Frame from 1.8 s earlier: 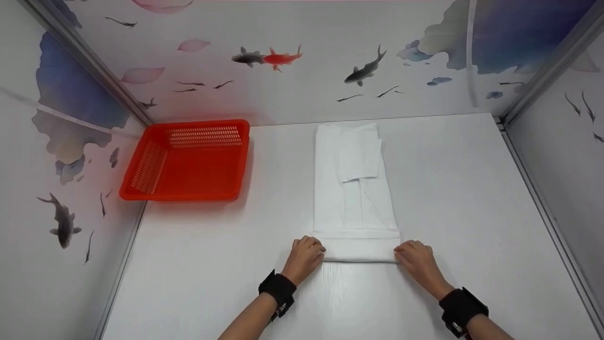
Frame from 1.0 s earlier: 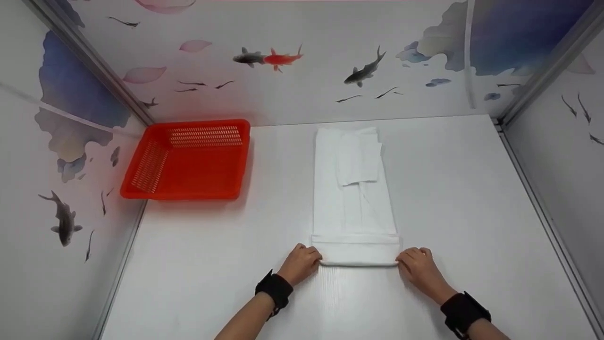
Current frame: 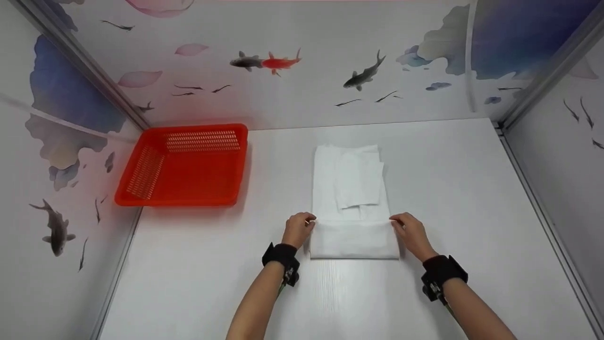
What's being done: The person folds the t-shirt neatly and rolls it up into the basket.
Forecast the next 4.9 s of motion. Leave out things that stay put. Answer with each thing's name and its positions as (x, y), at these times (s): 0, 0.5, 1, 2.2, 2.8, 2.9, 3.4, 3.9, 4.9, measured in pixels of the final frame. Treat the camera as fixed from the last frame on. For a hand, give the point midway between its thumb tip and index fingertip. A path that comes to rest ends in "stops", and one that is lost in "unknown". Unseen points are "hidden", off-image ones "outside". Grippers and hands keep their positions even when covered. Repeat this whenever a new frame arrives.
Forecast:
white t-shirt: (352, 203) (353, 203) (352, 202) (351, 205) (353, 223) (352, 220) (352, 213) stops
left hand: (320, 221) (320, 222) (321, 245) (320, 255) (320, 269) (320, 262) (318, 222) (319, 218) (321, 249)
right hand: (395, 222) (393, 221) (398, 244) (397, 256) (404, 268) (404, 261) (395, 222) (389, 217) (395, 248)

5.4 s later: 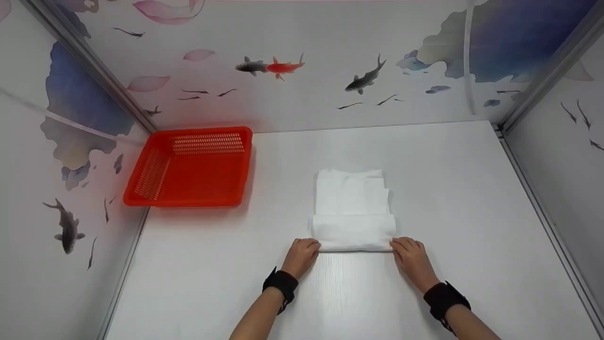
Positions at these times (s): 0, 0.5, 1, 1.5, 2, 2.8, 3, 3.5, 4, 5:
white t-shirt: (353, 212) (353, 214) (355, 229) (356, 223) (355, 219) (351, 214) (351, 214) (351, 216) (351, 215) (321, 200)
left hand: (323, 248) (323, 248) (325, 252) (324, 214) (322, 204) (319, 200) (319, 199) (319, 210) (327, 215) (290, 189)
right hand: (395, 247) (398, 248) (405, 251) (401, 211) (392, 200) (385, 194) (385, 193) (390, 204) (385, 209) (353, 194)

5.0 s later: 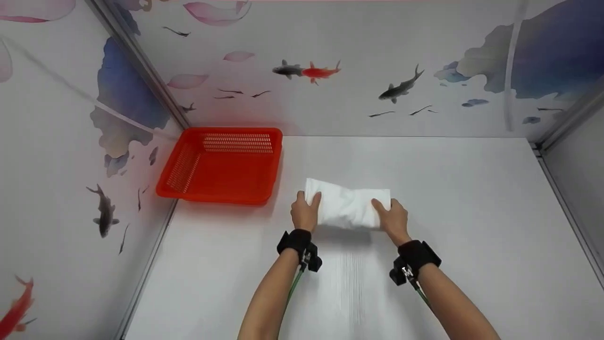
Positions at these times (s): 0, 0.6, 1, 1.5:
white t-shirt: (348, 206) (283, 175) (239, 166) hidden
left hand: (318, 193) (255, 165) (212, 157) unknown
right hand: (381, 203) (319, 172) (273, 166) unknown

